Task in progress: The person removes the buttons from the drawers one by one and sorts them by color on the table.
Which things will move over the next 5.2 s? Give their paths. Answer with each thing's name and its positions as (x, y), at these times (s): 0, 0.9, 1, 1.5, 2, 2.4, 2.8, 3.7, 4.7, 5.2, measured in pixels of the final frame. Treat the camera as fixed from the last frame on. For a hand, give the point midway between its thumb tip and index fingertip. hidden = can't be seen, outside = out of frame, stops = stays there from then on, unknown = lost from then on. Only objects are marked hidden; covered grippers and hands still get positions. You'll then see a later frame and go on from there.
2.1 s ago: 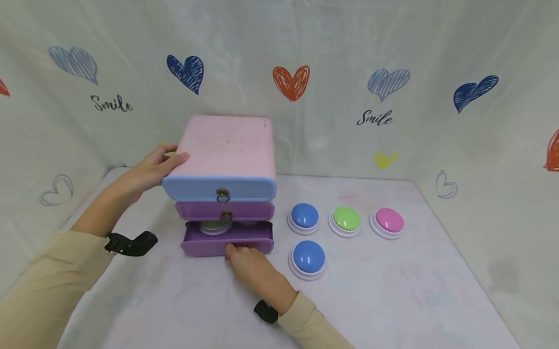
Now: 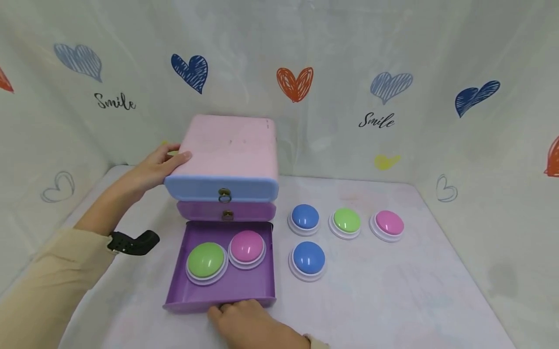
pink button with white base: (247, 248) (248, 248) (247, 249) (247, 249) (247, 248) (248, 252) (248, 254) (294, 246) (378, 253) (397, 259)
right hand: (208, 345) (240, 264) (239, 262) (235, 258) (235, 259) (235, 261) (235, 263) (283, 253) (371, 254) (391, 261)

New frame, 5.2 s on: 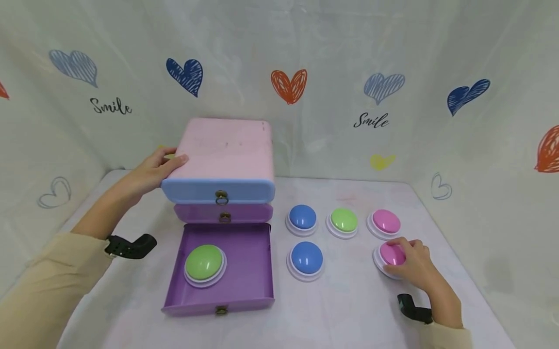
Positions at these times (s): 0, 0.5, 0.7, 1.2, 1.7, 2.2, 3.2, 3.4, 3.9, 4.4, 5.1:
green button with white base: (204, 265) (204, 265) (204, 265) (204, 265) (204, 265) (204, 265) (204, 265) (203, 265) (203, 265) (204, 266) (217, 258)
right hand: (388, 259) (393, 262) (393, 263) (393, 253) (360, 253) (309, 269) (208, 272) (197, 274) (187, 273) (190, 275) (202, 266)

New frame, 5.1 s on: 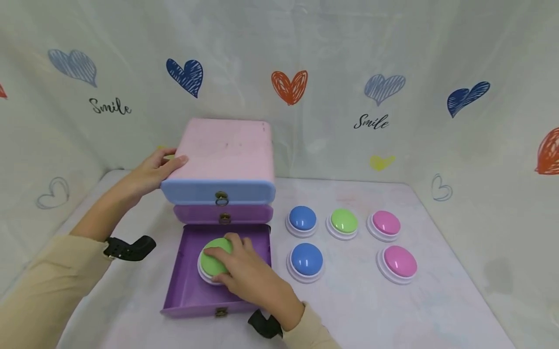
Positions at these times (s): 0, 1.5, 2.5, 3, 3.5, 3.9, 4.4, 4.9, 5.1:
green button with white base: (218, 260) (340, 251) (350, 257) stops
right hand: (202, 267) (333, 250) (344, 256) (344, 260) (326, 258) (276, 295) (224, 344) (219, 341) (219, 342)

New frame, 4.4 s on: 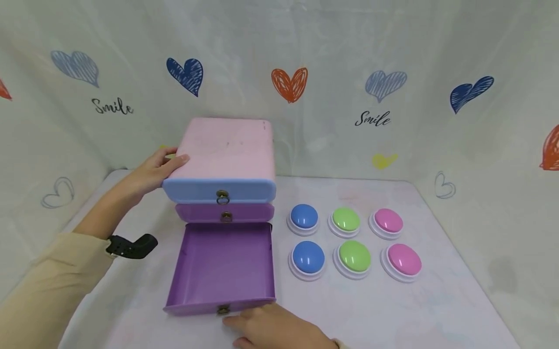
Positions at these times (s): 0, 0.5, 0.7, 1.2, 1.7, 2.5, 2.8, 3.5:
purple drawer with ring pull: (224, 271) (224, 271) (224, 271) (223, 271) (222, 264) (223, 252) (224, 246) (227, 234)
right hand: (225, 341) (221, 338) (220, 339) (219, 338) (216, 324) (213, 295) (216, 282) (221, 255)

